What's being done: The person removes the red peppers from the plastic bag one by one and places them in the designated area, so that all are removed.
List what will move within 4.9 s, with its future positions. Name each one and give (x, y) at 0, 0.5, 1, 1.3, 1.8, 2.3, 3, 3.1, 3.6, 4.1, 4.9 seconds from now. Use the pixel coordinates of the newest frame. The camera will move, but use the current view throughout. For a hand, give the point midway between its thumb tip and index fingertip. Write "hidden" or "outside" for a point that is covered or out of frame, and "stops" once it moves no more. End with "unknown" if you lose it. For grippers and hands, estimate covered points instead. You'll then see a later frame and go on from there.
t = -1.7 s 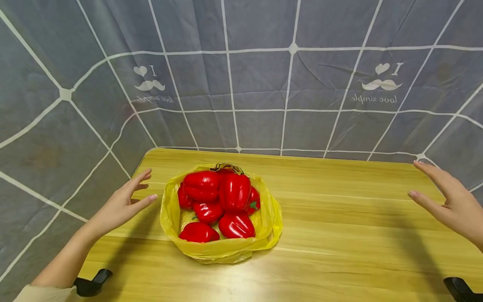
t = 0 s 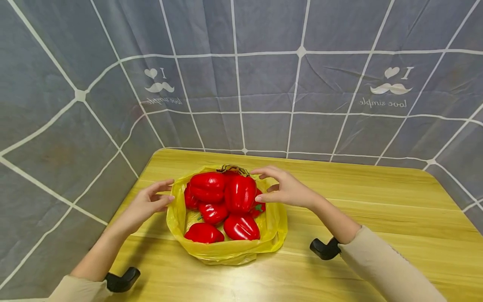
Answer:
red bell pepper: (240, 194) (240, 194) (240, 195) (240, 196) (240, 197) (240, 197) (255, 182) (262, 178) (289, 176) (302, 186) (302, 187)
right hand: (251, 187) (237, 192) (232, 196) (231, 197) (231, 199) (231, 201) (250, 185) (258, 181) (286, 177) (299, 185) (300, 186)

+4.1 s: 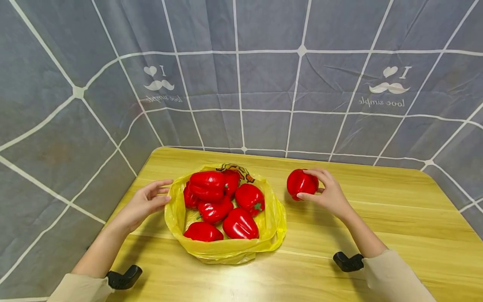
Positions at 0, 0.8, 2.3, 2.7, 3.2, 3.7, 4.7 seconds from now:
red bell pepper: (302, 185) (302, 186) (296, 166) (296, 165) (298, 165) stops
right hand: (299, 183) (300, 185) (293, 168) (293, 166) (296, 168) (299, 169) (283, 163)

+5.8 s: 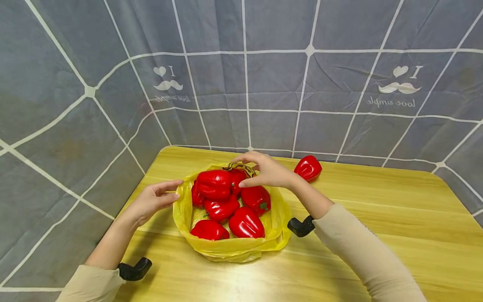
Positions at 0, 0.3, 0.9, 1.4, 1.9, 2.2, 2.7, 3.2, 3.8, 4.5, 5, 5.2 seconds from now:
red bell pepper: (214, 185) (214, 185) (214, 185) (215, 185) (215, 185) (215, 184) (217, 184) (219, 183) (227, 180) (249, 173) (272, 171) (279, 171)
right hand: (233, 175) (222, 175) (214, 179) (211, 181) (211, 182) (211, 182) (214, 180) (218, 178) (227, 175) (250, 170) (273, 167) (282, 167)

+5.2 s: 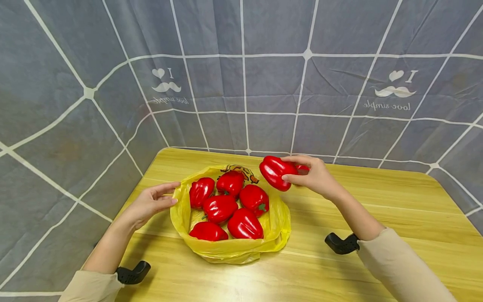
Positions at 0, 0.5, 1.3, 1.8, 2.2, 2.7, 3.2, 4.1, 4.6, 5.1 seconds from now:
red bell pepper: (278, 173) (301, 179) (316, 193) (325, 197) (331, 196) (334, 188) (332, 181) (331, 175) (330, 173) (329, 171)
right hand: (280, 170) (304, 176) (318, 190) (327, 193) (334, 192) (338, 184) (336, 176) (337, 170) (336, 167) (338, 166)

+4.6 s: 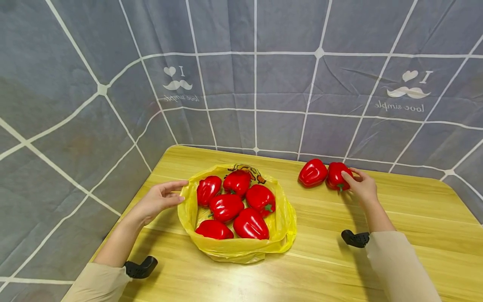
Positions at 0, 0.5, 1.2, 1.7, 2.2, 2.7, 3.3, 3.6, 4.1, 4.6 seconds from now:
right hand: (345, 170) (347, 169) (354, 164) (326, 171) (298, 181) (278, 186) (262, 189) (260, 191) (258, 196) (257, 197)

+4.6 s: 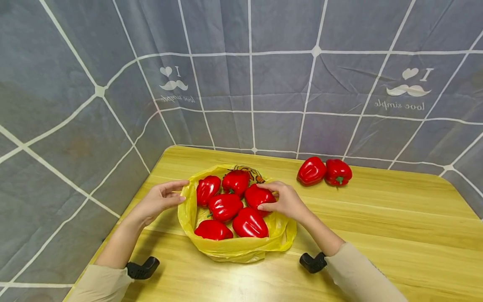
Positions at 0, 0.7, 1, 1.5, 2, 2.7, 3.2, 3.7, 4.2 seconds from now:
red bell pepper: (260, 199) (260, 198) (261, 195) (273, 186) (295, 182) (330, 188) (352, 196) (366, 204) (369, 204)
right hand: (255, 197) (257, 198) (259, 195) (273, 187) (297, 182) (333, 187) (356, 197) (370, 202) (373, 201)

